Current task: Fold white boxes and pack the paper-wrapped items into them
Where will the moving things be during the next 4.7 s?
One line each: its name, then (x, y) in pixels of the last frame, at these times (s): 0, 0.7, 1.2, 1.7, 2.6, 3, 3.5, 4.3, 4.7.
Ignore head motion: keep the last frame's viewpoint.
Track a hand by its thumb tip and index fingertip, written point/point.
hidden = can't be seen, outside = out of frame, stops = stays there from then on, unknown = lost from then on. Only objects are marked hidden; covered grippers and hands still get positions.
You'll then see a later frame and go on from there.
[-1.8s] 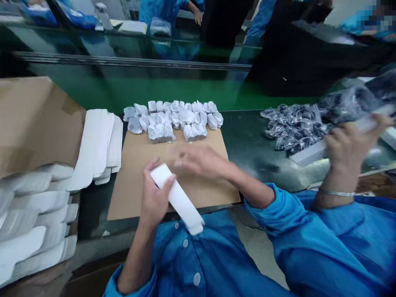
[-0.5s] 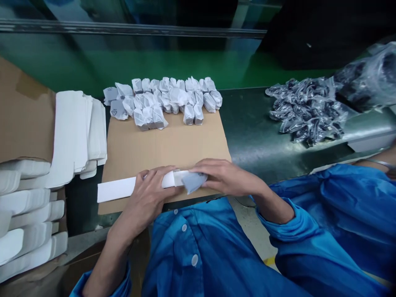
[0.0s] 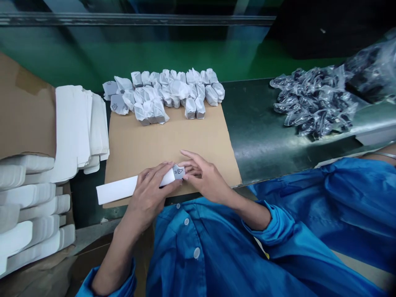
white cardboard box: (136, 186) (252, 138) (262, 133) stops
white cardboard box: hidden (47, 128) (157, 145) (174, 186) (144, 189) (161, 205) (173, 210) (172, 208) (160, 173)
left hand: (163, 185)/(179, 182) (91, 152)/(78, 138) (182, 190)/(175, 172) (151, 179)/(152, 172) (167, 168)/(134, 149) (173, 182)/(158, 162) (179, 181)/(162, 163) (178, 185)/(155, 152) (134, 152)/(107, 141)
right hand: (182, 179)/(177, 154) (256, 102)/(253, 99) (165, 154)/(160, 138) (188, 188)/(177, 162) (165, 210)/(159, 174) (176, 178)/(160, 172) (163, 173)/(161, 165) (171, 185)/(157, 177) (180, 181)/(168, 163)

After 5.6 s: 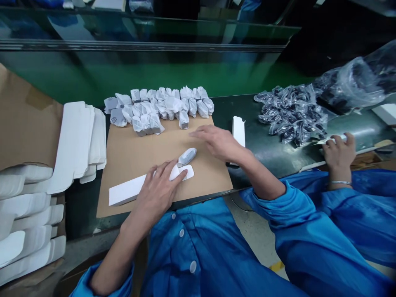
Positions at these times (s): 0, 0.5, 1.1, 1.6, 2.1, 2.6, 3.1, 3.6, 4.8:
white cardboard box: (147, 185) (147, 187) (143, 188) (173, 171) (221, 148) (241, 138) stops
white cardboard box: hidden hidden hidden hidden (74, 139) (163, 145) (176, 184) (178, 182) (164, 204)
paper-wrapped item: (187, 156) (190, 150) (177, 175) hidden hidden hidden hidden hidden hidden
left hand: (175, 184)/(187, 172) (166, 188)/(183, 186) (167, 186)/(181, 183) (170, 188)/(171, 175) (85, 163)/(87, 153) (160, 186)/(160, 173) (145, 181)/(144, 178) (139, 182)/(140, 172) (176, 188)/(157, 172)
right hand: (206, 143)/(189, 137) (193, 152)/(189, 141) (184, 177)/(174, 162) (194, 150)/(182, 137) (216, 146)/(212, 139) (171, 172)/(174, 145) (182, 191)/(174, 163) (187, 181)/(174, 169) (162, 171)/(158, 169)

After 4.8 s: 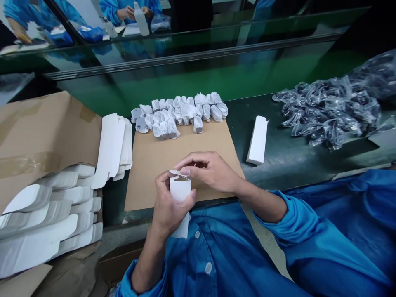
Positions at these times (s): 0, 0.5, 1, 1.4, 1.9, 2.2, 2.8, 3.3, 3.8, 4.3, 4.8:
white cardboard box: (180, 202) (180, 204) (181, 205) (181, 206) (177, 209) (180, 204) (177, 180) (165, 188) (163, 190) (156, 194) (156, 194)
paper-wrapped item: (197, 125) (197, 125) (197, 125) (197, 125) (197, 125) (197, 125) (198, 135) (201, 153) (200, 178) (194, 178) (191, 179)
left hand: (191, 189)/(174, 173) (193, 190)/(157, 160) (192, 191)/(170, 161) (187, 186)/(167, 159) (187, 187)/(164, 157) (183, 174)/(164, 155) (185, 195)/(198, 179) (188, 184)/(200, 174) (186, 190)/(198, 192) (182, 189)/(188, 183) (180, 190)/(193, 178)
right hand: (178, 172)/(175, 171) (181, 180)/(178, 179) (185, 183)/(178, 184) (178, 187)/(175, 186) (175, 188)/(165, 185) (177, 170)/(168, 165) (206, 137)/(198, 136) (203, 147)/(202, 138) (208, 179)/(198, 171) (198, 183)/(192, 169) (192, 177)/(191, 165)

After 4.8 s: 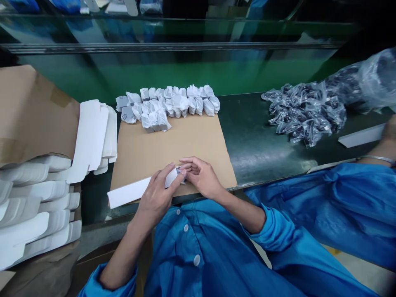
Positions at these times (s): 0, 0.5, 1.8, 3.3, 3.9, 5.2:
white cardboard box: (145, 187) (209, 151) (252, 140) stops
white cardboard box: hidden (74, 138) (184, 170) (168, 171) (175, 181) (181, 190)
left hand: (170, 184)/(185, 171) (151, 159)/(133, 135) (159, 175)/(159, 165) (183, 162)/(159, 143) (181, 180)/(171, 159) (188, 182)/(166, 151)
right hand: (184, 170)/(182, 158) (223, 133)/(219, 117) (190, 175)/(180, 156) (178, 177)/(173, 149) (197, 141)/(193, 139) (178, 173)/(175, 171)

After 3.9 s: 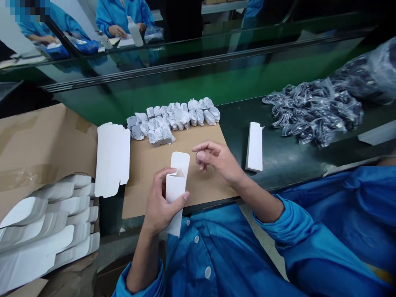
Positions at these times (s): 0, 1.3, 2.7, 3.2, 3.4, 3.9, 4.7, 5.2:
white cardboard box: (176, 194) (181, 202) (160, 186) (161, 189) (162, 189) (160, 192) (172, 184) (257, 153)
white cardboard box: hidden hidden hidden hidden hidden hidden (103, 159) (107, 151)
paper-wrapped item: (168, 134) (168, 134) (198, 150) (208, 146) (208, 144) (194, 178) hidden hidden
left hand: (185, 191)/(174, 172) (192, 193)/(169, 165) (175, 194)/(176, 175) (180, 188)/(194, 184) (177, 190)/(197, 187) (179, 191)/(192, 193) (189, 181)/(194, 168) (121, 172)/(120, 160)
right hand: (196, 154)/(193, 152) (180, 186)/(176, 183) (199, 141)/(199, 137) (215, 137)/(215, 138) (212, 150)/(205, 138) (200, 181)/(190, 176) (192, 167)/(191, 147) (221, 141)/(218, 128)

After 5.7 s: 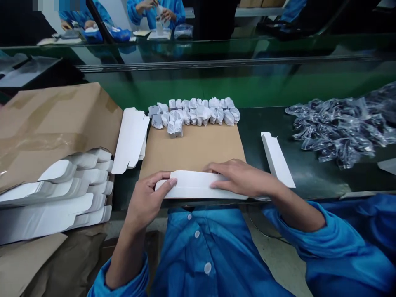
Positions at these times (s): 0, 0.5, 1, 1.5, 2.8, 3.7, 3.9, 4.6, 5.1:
white cardboard box: (199, 185) (207, 179) (208, 180) (186, 170) (196, 194) (184, 187) (183, 184) (178, 178) (177, 180)
paper-wrapped item: (179, 128) (179, 128) (179, 128) (179, 128) (179, 128) (180, 132) (205, 156) (226, 180) (204, 176)
left hand: (173, 179)/(172, 175) (177, 177)/(176, 173) (175, 177)/(177, 176) (198, 168)/(170, 152) (198, 186)/(184, 155) (167, 166)/(162, 153) (186, 195)/(200, 179) (193, 185)/(205, 190) (194, 184)/(203, 186)
right hand: (212, 191)/(207, 179) (209, 187)/(200, 167) (216, 183)/(205, 172) (190, 199)/(192, 168) (198, 173)/(186, 173) (184, 134)/(180, 133) (200, 156)/(204, 153) (229, 181)/(222, 168) (209, 185)/(201, 169)

